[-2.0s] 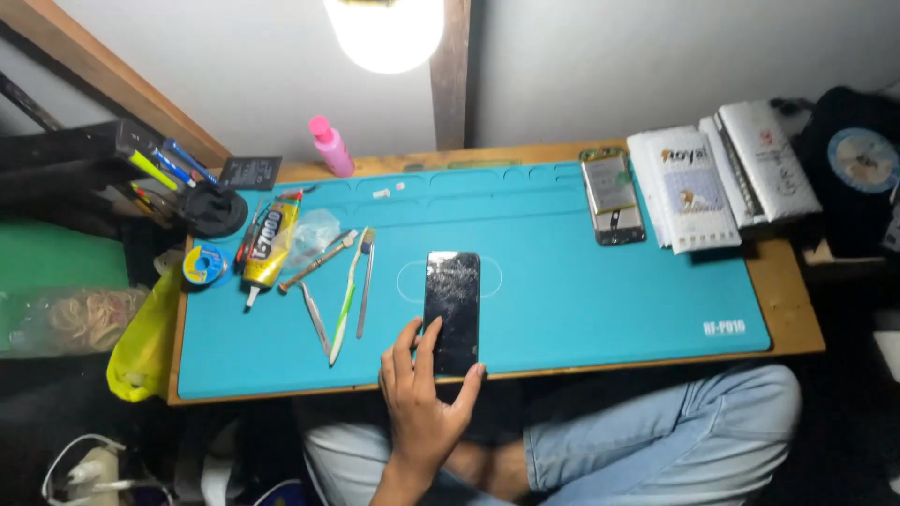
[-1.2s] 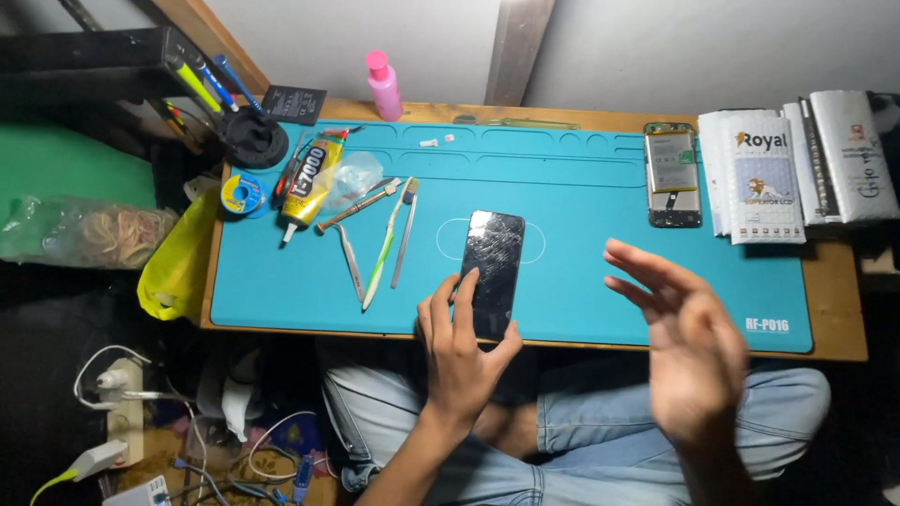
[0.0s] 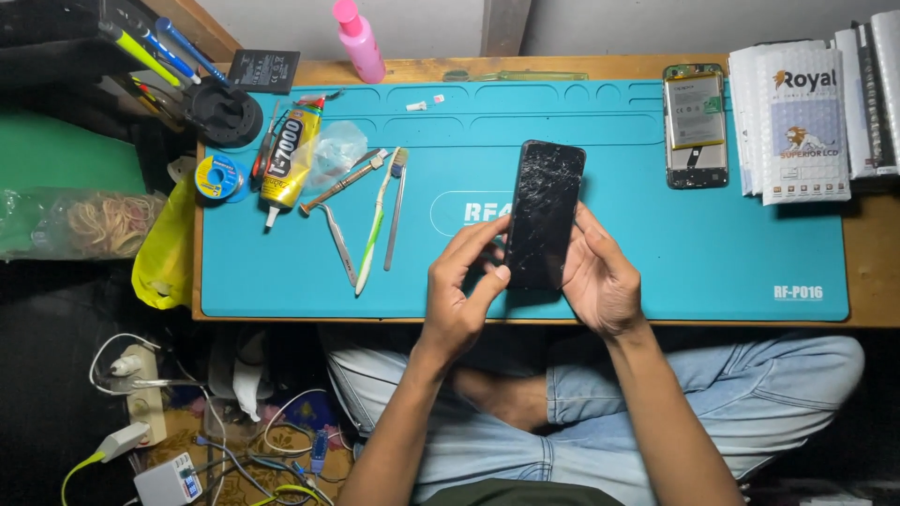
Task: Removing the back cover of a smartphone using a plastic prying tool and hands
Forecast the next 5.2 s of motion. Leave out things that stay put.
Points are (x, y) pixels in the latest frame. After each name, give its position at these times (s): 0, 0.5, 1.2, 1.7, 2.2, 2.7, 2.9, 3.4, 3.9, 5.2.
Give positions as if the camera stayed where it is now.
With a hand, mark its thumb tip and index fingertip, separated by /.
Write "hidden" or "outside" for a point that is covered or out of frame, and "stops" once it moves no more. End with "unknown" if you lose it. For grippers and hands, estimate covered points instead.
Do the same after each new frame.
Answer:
black Vivo smartphone with cracked screen: (544, 215) (583, 233) (591, 218) (584, 222) stops
left hand: (508, 269)/(510, 219) (573, 342)/(567, 249) (369, 225)/(367, 211) (346, 183)/(342, 168) (345, 166)/(345, 160) (336, 172)/(341, 165) (326, 162)/(328, 155) (326, 208)/(307, 225) (332, 257)/(322, 270) (351, 223)/(351, 218)
right hand: (583, 230)/(551, 184) (579, 251)/(566, 182) (599, 243)/(566, 176) (588, 252)/(563, 178) (590, 254)/(563, 182) (589, 256)/(566, 178) (585, 255)/(566, 176) stops

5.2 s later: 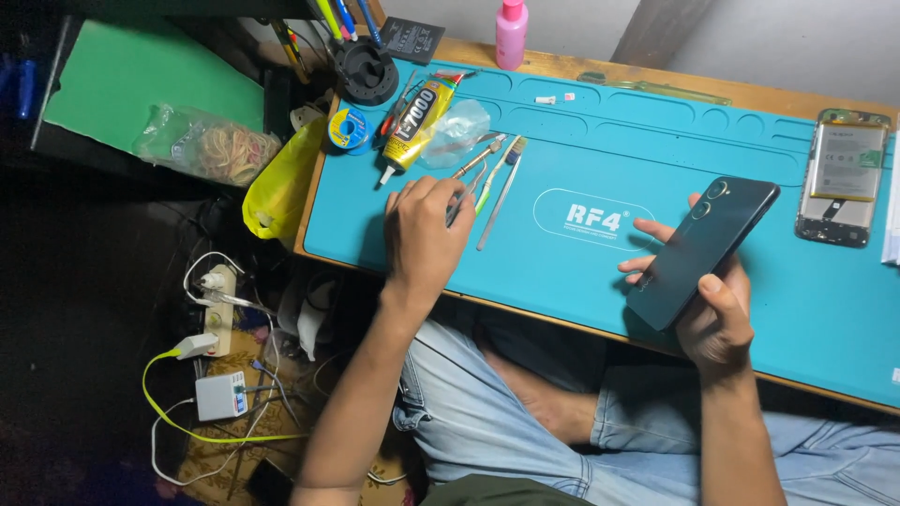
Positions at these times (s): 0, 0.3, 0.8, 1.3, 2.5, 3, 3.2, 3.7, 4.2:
black Vivo smartphone with cracked screen: (703, 252) (701, 252) (701, 254) (694, 251) (760, 304) (669, 282) (696, 276) (705, 266) (702, 261)
clear plastic prying sheet: (456, 132) (456, 132) (456, 132) (472, 119) (654, 227) (657, 198) (618, 166) (644, 181) (642, 179)
curved metal tweezers: (454, 208) (463, 203) (472, 194) stops
left hand: (464, 199)/(464, 194) (472, 195)/(470, 187) (460, 165)/(454, 147) (470, 140)/(462, 138) (650, 252)/(645, 254) (654, 219)/(642, 219) (635, 205)/(619, 200) (663, 217)/(655, 210) (660, 216)/(654, 207)
right hand: (702, 279)/(692, 199) (701, 280)/(691, 198) (702, 281)/(691, 199) (686, 272)/(698, 207) (670, 306)/(789, 277) (708, 266)/(678, 234) (714, 265)/(691, 240) (710, 253)/(726, 215) (704, 248)/(724, 213)

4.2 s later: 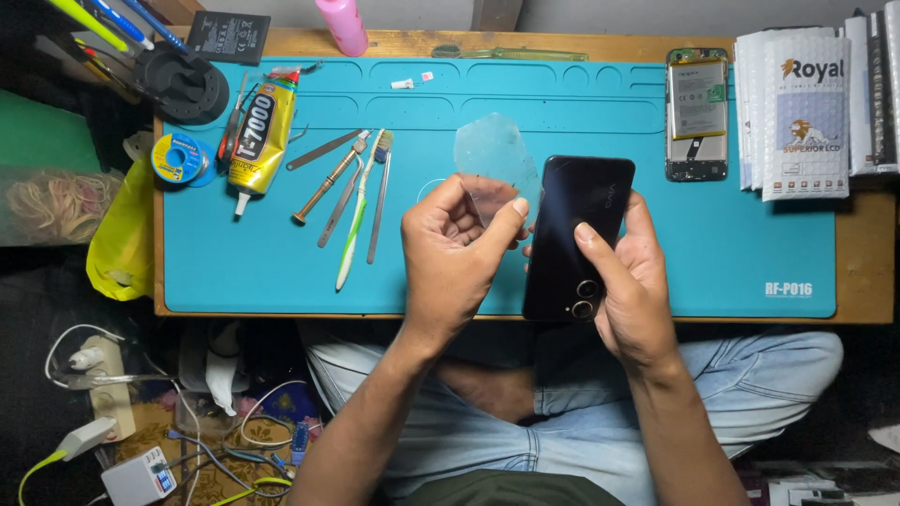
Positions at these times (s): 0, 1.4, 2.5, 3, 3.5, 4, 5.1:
black Vivo smartphone with cracked screen: (578, 239) (578, 230) (574, 205) (577, 185) (580, 186) (589, 181) (584, 154)
clear plastic prying sheet: (496, 170) (500, 162) (502, 162) (507, 164) (516, 160) (524, 174) (514, 167)
left hand: (525, 204)/(518, 195) (523, 194)/(517, 185) (525, 186)/(517, 187) (525, 190)/(517, 190) (532, 186)/(527, 192) (539, 203)/(526, 212) (534, 193)/(526, 203)
right hand: (576, 226)/(589, 185) (576, 222)/(588, 177) (560, 193)/(616, 117) (570, 175)/(630, 108) (575, 169)/(635, 108) (589, 161)/(649, 109) (583, 131)/(641, 77)

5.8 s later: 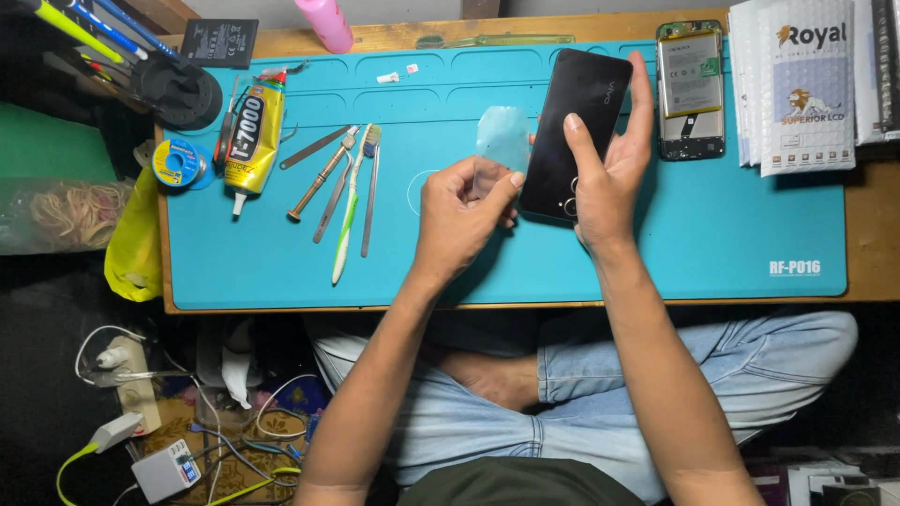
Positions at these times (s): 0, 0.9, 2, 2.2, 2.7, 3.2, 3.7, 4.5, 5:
black Vivo smartphone with cracked screen: (575, 136) (573, 142) (567, 167) (566, 168) (555, 179) (551, 185) (554, 194) (564, 134) (610, 148)
clear plastic prying sheet: (502, 148) (498, 140) (489, 135) (488, 132) (478, 127) (469, 124) (490, 99) (430, 173) (534, 233)
left hand: (520, 175)/(515, 187) (515, 169)/(514, 175) (519, 156)/(515, 156) (521, 150)/(517, 153) (513, 136)/(508, 143) (507, 129)/(502, 140) (519, 116)/(513, 121) (481, 127)/(478, 128) (532, 202)/(527, 197)
right hand: (572, 116)/(636, 58) (570, 122)/(634, 57) (566, 144)/(630, 72) (568, 145)/(630, 70) (549, 158)/(601, 82) (544, 164)/(589, 92) (538, 171)/(584, 86) (649, 181)/(622, 113) (699, 118)/(571, 109)

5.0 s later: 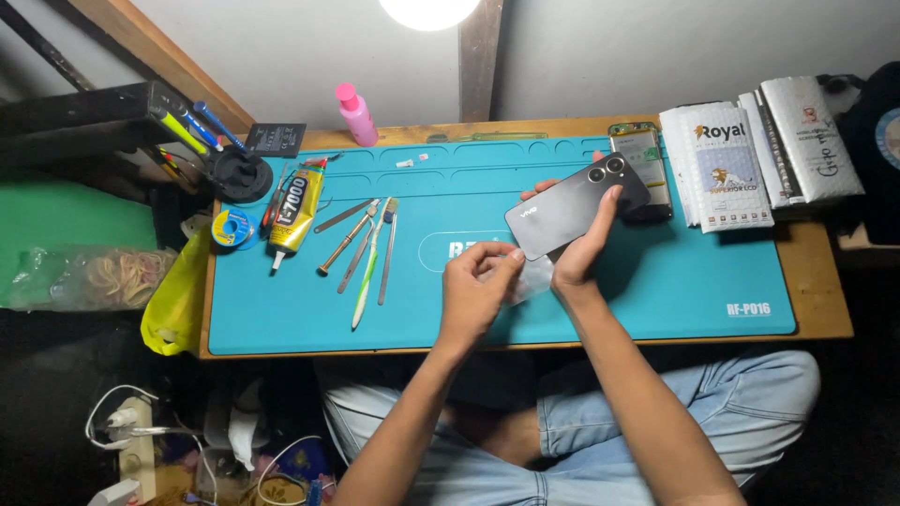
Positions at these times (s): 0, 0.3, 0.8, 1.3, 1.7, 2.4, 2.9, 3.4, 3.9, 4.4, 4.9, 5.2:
black Vivo smartphone with cracked screen: (574, 205) (578, 210) (583, 210) (586, 210) (584, 213) (575, 213) (570, 213) (549, 235) (547, 240) (548, 241) (546, 243) (555, 231)
clear plastic prying sheet: (523, 278) (530, 282) (530, 280) (532, 282) (528, 279) (518, 276) (503, 276) (491, 265) (491, 256) (492, 255) (492, 257) (494, 285)
left hand: (520, 252)/(516, 249) (517, 256)/(521, 267) (515, 255)/(522, 269) (518, 256)/(526, 270) (517, 253)/(526, 263) (502, 246)/(512, 251) (498, 251)/(506, 258) (507, 242)/(508, 249) (502, 228)/(504, 239) (499, 226)/(505, 234) (499, 230)/(505, 239) (500, 256)/(504, 267)
right hand: (633, 182)/(544, 179) (640, 197)/(577, 161) (643, 206)/(604, 155) (649, 211)/(614, 157) (645, 211)/(608, 158) (635, 206)/(590, 157) (636, 188)/(550, 157) (589, 186)/(543, 158) (585, 194)/(534, 171) (583, 195)/(533, 175) (583, 194)/(534, 173) (604, 191)/(564, 162)

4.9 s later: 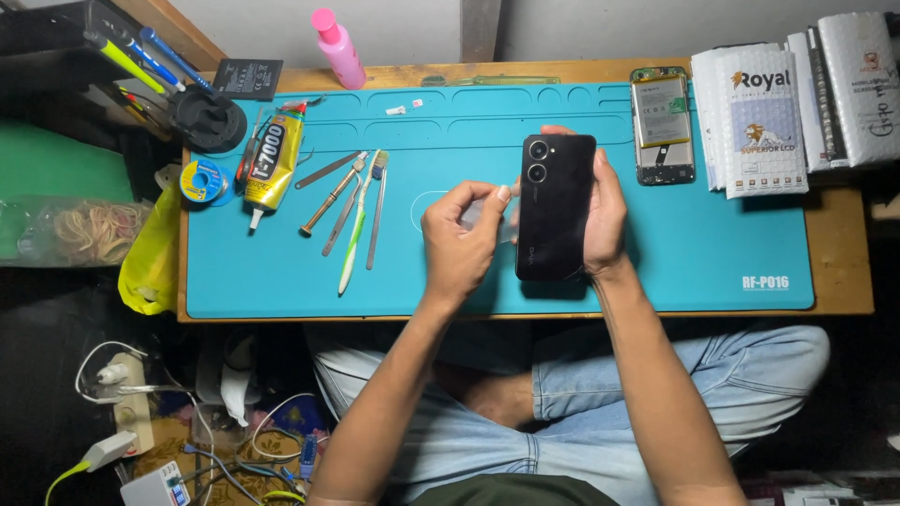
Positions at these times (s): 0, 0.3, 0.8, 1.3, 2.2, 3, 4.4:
black Vivo smartphone with cracked screen: (554, 208) (565, 194) (569, 184) (539, 256) (548, 216) (545, 218) (549, 202)
clear plastic prying sheet: (494, 222) (494, 253) (469, 227) (455, 199) (484, 229) (466, 197) (447, 207)
left hand: (502, 191)/(509, 202) (502, 222)/(506, 234) (494, 212)/(482, 206) (492, 207)/(487, 190) (486, 205)/(488, 205) (447, 179)/(453, 176) (517, 240)/(541, 206)
right hand: (600, 152)/(545, 126) (624, 149)/(580, 113) (666, 194)/(645, 135) (567, 188)/(500, 240) (582, 165)/(517, 191) (574, 184)/(524, 183) (573, 219)/(544, 180)

